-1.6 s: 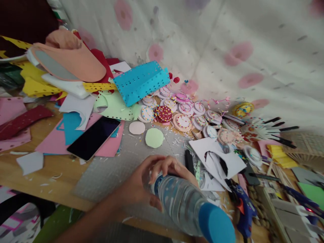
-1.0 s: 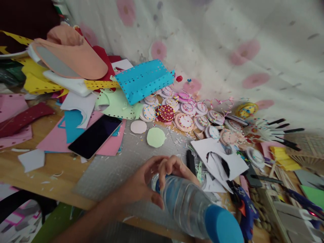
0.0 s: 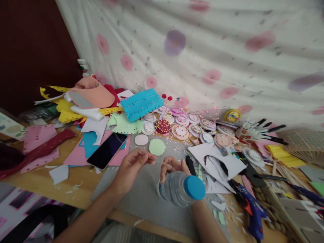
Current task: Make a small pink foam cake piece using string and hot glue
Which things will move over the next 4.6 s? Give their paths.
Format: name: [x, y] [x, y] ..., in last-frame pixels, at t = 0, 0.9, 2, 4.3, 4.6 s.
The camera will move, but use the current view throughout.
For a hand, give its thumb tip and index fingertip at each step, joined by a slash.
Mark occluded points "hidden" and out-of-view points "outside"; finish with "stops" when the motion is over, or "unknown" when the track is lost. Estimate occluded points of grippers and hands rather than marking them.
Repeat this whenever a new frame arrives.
thin pale string: [157, 185] [137, 199] [171, 210] hidden hidden
left hand: [150, 156]/[151, 157] [142, 196]/[148, 197] [160, 214]/[175, 220] [197, 178]/[197, 174] [193, 175]/[192, 174]

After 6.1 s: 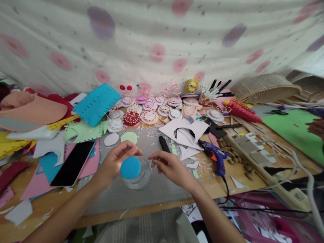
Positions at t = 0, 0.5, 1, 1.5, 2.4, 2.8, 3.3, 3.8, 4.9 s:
thin pale string: [148, 162] [148, 160] [144, 155] [144, 156] [103, 147] [105, 147] [100, 162] [99, 167] [97, 152]
left hand: [137, 148]/[138, 153] [135, 142]/[136, 150] [122, 141]/[120, 148] [116, 143]/[115, 151] [109, 142]/[113, 167] [112, 141]/[117, 167] [116, 142]/[118, 166] [115, 145]/[121, 166] [101, 150]/[114, 168]
right hand: [155, 161]/[148, 159] [153, 154]/[146, 159] [149, 152]/[152, 162] [146, 154]/[161, 161] [150, 156]/[161, 176] [155, 167]/[161, 193] [149, 175]/[139, 205] [142, 188]/[154, 161] [146, 181]/[143, 161]

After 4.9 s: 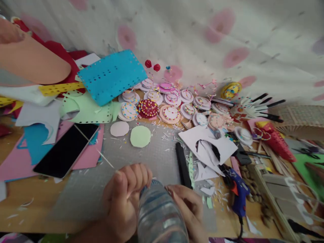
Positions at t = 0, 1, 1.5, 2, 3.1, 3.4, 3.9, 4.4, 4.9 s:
clear water bottle with blue cap: [159, 216] [162, 204] [164, 210] [160, 193] [140, 194] [142, 203] [134, 206] [143, 211] [153, 218]
thin pale string: [105, 159] [95, 165] [103, 163] [142, 210] [143, 226] hidden hidden hidden hidden
left hand: [118, 170]/[129, 199] [122, 170]/[134, 199] [120, 170]/[135, 199] [115, 190]/[126, 183] unknown

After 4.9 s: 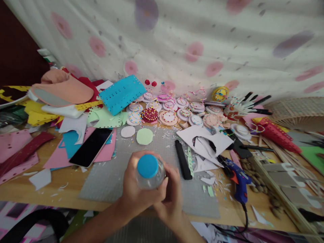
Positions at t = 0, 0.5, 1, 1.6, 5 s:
clear water bottle with blue cap: [150, 171] [148, 164] [150, 167] [47, 148] [47, 148]
thin pale string: hidden [149, 185] [151, 188] [181, 186] hidden
pale pink foam circle: [128, 132] [128, 132] [128, 132] [128, 132] [130, 144]
left hand: [164, 177]/[154, 156] [156, 193]/[155, 148] [157, 196]/[159, 150] [163, 241]/[161, 134] [127, 137]/[130, 137]
right hand: [153, 188]/[163, 166] [149, 187]/[161, 162] [150, 192]/[164, 161] [158, 205]/[180, 155] unknown

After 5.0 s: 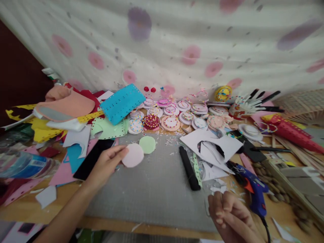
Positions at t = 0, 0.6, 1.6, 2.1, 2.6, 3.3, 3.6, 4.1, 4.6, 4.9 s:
thin pale string: hidden [188, 203] [165, 185] [141, 188] [163, 201] [195, 187] [177, 195] [161, 183] [153, 175] [151, 180]
pale pink foam circle: [133, 155] [160, 174] stops
left hand: [128, 149]/[132, 147] [151, 183]/[162, 179] [150, 168]/[156, 170] [153, 172]/[160, 180] [153, 174]/[160, 172] [157, 165]/[159, 162] [155, 174]/[159, 170] [148, 198]/[158, 190] [140, 186]/[153, 190] [142, 195]/[147, 181]

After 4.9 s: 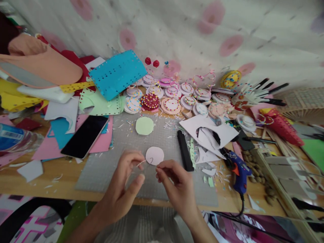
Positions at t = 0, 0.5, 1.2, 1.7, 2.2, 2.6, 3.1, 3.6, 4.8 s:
thin pale string: [149, 161] [150, 166] [150, 162] [160, 153] [158, 155] [155, 159] [155, 161] [159, 164] [160, 166]
left hand: [140, 175]/[145, 162] [150, 181]/[150, 157] [154, 181]/[157, 157] [146, 179]/[143, 147] [143, 164]/[151, 157] [141, 159]/[144, 150] [144, 162]/[151, 157] [154, 166]/[154, 168] [159, 168]/[157, 148]
right hand: [158, 169]/[157, 171] [157, 173]/[154, 170] [159, 173]/[147, 168] [166, 155]/[167, 156] [163, 159]/[159, 161] [163, 165]/[156, 163] [165, 169]/[159, 166] [165, 169]/[167, 165] [166, 172]/[162, 167]

